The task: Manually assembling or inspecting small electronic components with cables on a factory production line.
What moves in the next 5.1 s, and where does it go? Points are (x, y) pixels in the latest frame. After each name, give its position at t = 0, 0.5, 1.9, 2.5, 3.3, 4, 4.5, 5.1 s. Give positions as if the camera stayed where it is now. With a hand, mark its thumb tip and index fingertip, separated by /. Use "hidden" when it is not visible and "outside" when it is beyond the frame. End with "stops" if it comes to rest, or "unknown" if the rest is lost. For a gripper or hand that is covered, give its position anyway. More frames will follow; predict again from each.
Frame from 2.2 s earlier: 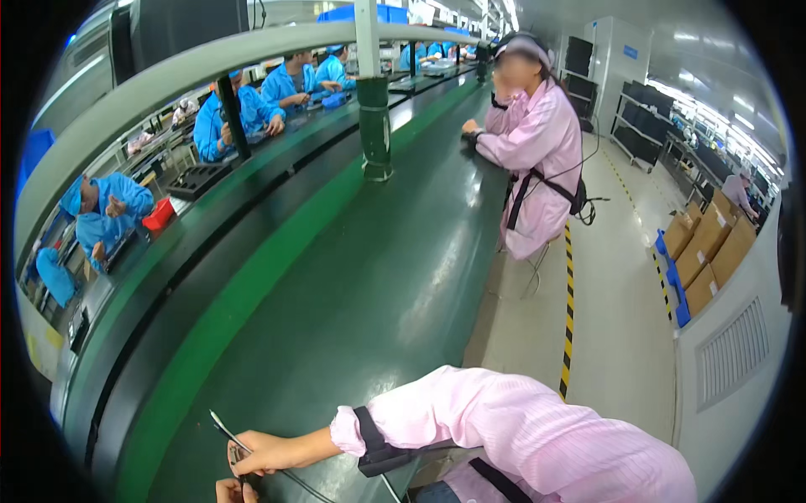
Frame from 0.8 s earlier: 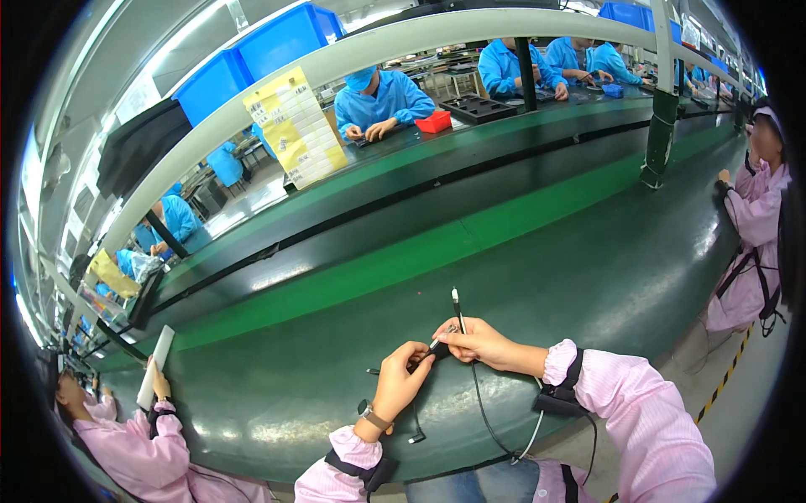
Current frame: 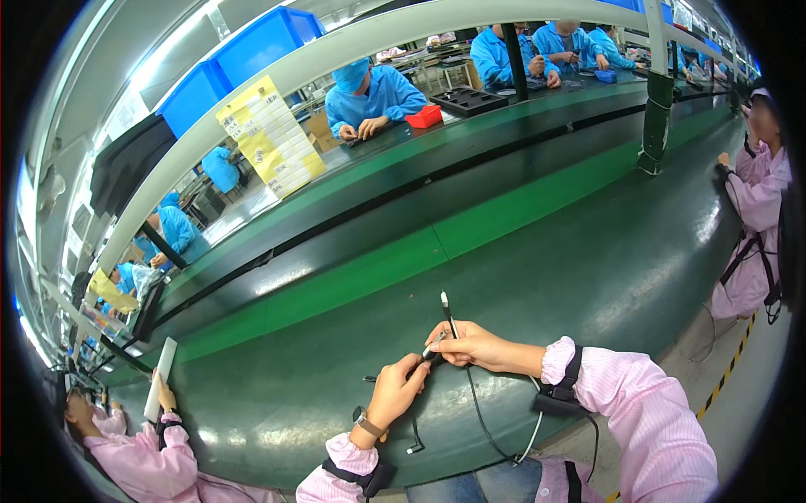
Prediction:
bunch of short black USB adapter cables: (426, 358) (416, 347) (421, 363) (407, 335) (413, 338) (412, 355) (410, 354) (420, 355)
left hand: (425, 363)/(423, 371) (418, 356)/(415, 365) (411, 347)/(423, 354) (363, 340)/(380, 334) (400, 347)/(407, 334) (400, 345)/(402, 332) (394, 346)/(400, 334) (415, 359)/(427, 359)
right hand: (434, 344)/(432, 344) (432, 347)/(426, 343) (441, 324)/(444, 328) (449, 316)/(449, 315) (444, 328)/(437, 322) (431, 356)/(426, 348) (432, 349)/(432, 343) (435, 336)/(428, 325)

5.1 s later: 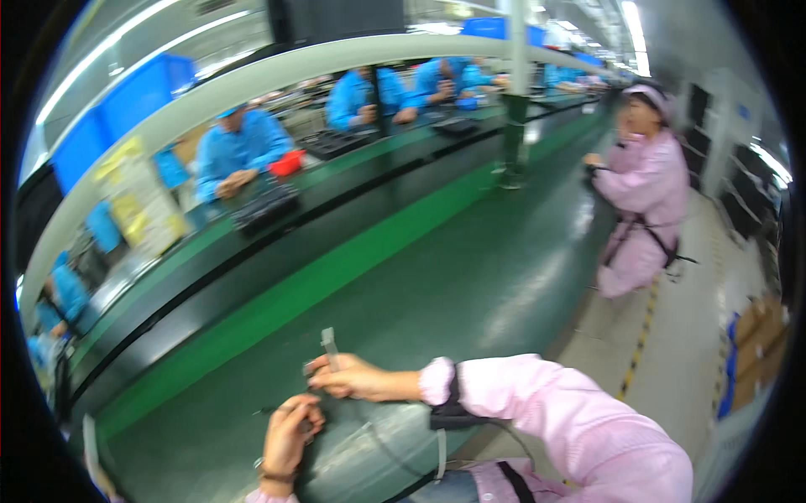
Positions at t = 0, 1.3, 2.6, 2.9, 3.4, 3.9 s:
bunch of short black USB adapter cables: (307, 400) (299, 403) (324, 418) (327, 403) (325, 409) (323, 409)
left hand: (302, 404)/(314, 402) (283, 395)/(303, 415) (343, 421)/(351, 432) (336, 415)/(342, 416) (322, 406)/(345, 420) (323, 408)/(336, 422)
right hand: (316, 379)/(308, 370) (309, 392)/(304, 394) (311, 408)/(319, 408) (316, 380)/(323, 383) stops

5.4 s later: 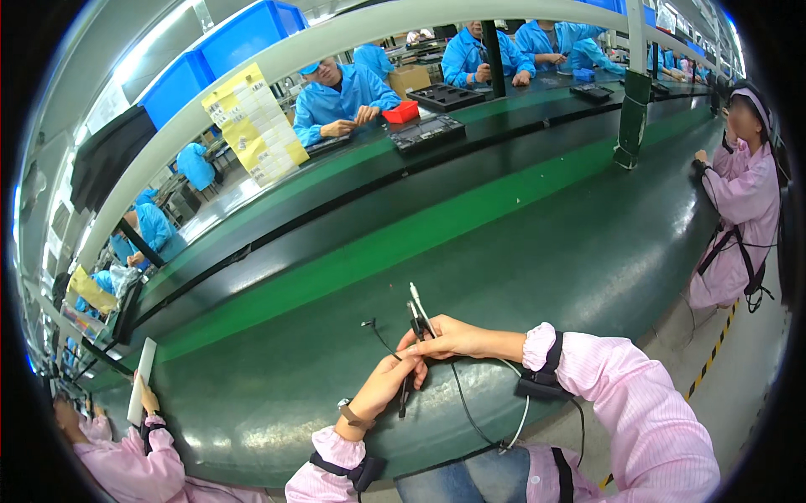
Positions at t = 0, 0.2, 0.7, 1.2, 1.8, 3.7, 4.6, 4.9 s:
bunch of short black USB adapter cables: (409, 361) (413, 357) (415, 360) (408, 344) (395, 341) hidden (411, 353) (417, 338)
pair of long black and white cables: (453, 370) (455, 370) (462, 369) (448, 360) (450, 364) hidden (471, 379) (459, 363)
left hand: (421, 356)/(422, 377) (429, 367)/(426, 386) (431, 361)/(429, 383) (386, 334)/(417, 345) (384, 334)/(395, 337) (380, 334)/(391, 343) (376, 314)/(393, 319) (407, 325)/(416, 319)
right hand: (412, 344)/(405, 346) (409, 358)/(398, 355) (411, 354)/(403, 357) (412, 321)/(422, 331) (414, 324)/(423, 329) (393, 354)/(381, 350) (427, 371)/(424, 362) (424, 341)/(426, 346)

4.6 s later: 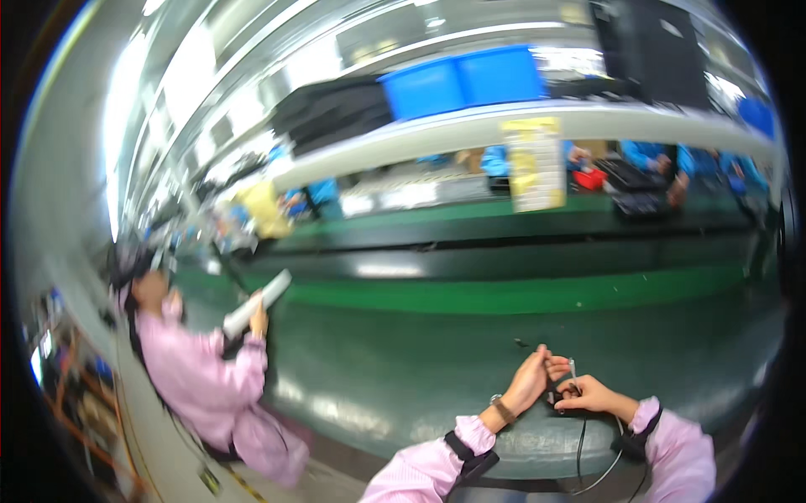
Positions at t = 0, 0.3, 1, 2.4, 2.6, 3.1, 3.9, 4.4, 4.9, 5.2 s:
pair of long black and white cables: (583, 425) (580, 410) (573, 421) (565, 419) (576, 422) stops
left hand: (542, 347)/(552, 356) (558, 365)/(567, 363) (550, 364)/(561, 368) (537, 372)/(543, 377) (554, 377)/(558, 380) (562, 368)/(555, 379) (563, 370)/(556, 382) (564, 369)/(557, 382) (563, 372)/(558, 384) (556, 377)/(551, 388)
right hand: (557, 406)/(555, 399) (566, 382)/(563, 387) (552, 386)/(544, 390) (545, 384)/(541, 388) (557, 387)/(550, 390) (563, 382)/(563, 387) (565, 385)/(563, 394) (564, 386)/(565, 394) (558, 390)/(561, 397) (551, 395)/(559, 402)

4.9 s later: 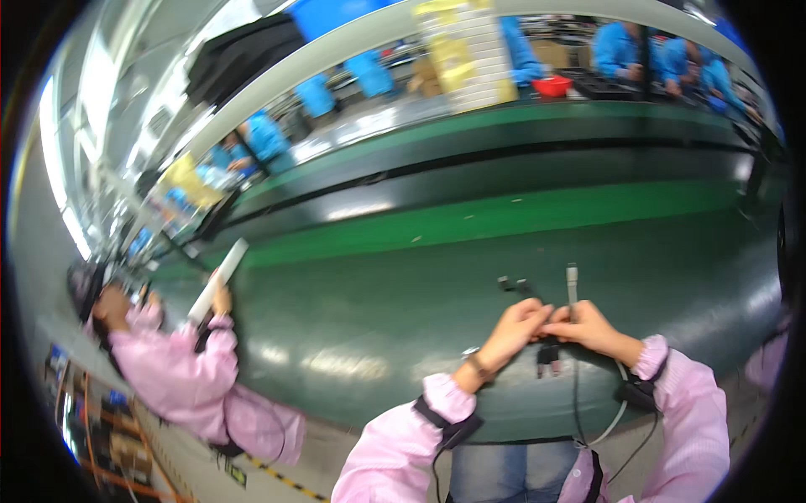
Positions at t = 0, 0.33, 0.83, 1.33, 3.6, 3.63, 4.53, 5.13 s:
bunch of short black USB adapter cables: (545, 334) (541, 334) (541, 337) (541, 336) (541, 338) (541, 337) (539, 329) (522, 311)
left hand: (549, 305)/(545, 319) (542, 312)/(537, 325) (540, 310)/(535, 324) (542, 310)/(537, 323) (541, 312)/(536, 326) (541, 312)/(536, 326) (538, 308)/(538, 317) (498, 282)/(506, 283)

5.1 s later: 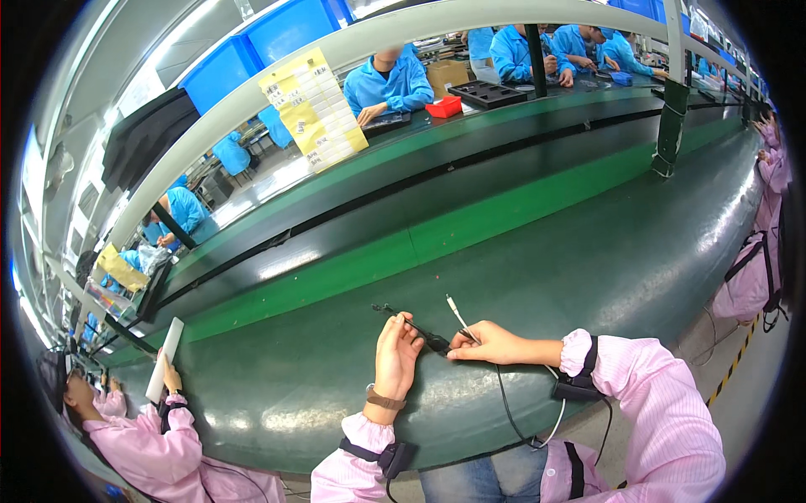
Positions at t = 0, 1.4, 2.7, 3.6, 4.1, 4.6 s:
bunch of short black USB adapter cables: (429, 338) (434, 334) (434, 336) (450, 342) (441, 340) (444, 336)
left hand: (397, 317)/(407, 316) (428, 324)/(436, 320) (422, 324)/(434, 319) (433, 322)/(451, 311) (426, 321)/(437, 319) (441, 325)/(447, 322)
right hand: (451, 358)/(454, 357) (451, 343)/(456, 345) (452, 341)/(449, 354) (456, 358)/(466, 352) (455, 362)/(464, 360) (456, 349)/(466, 352)

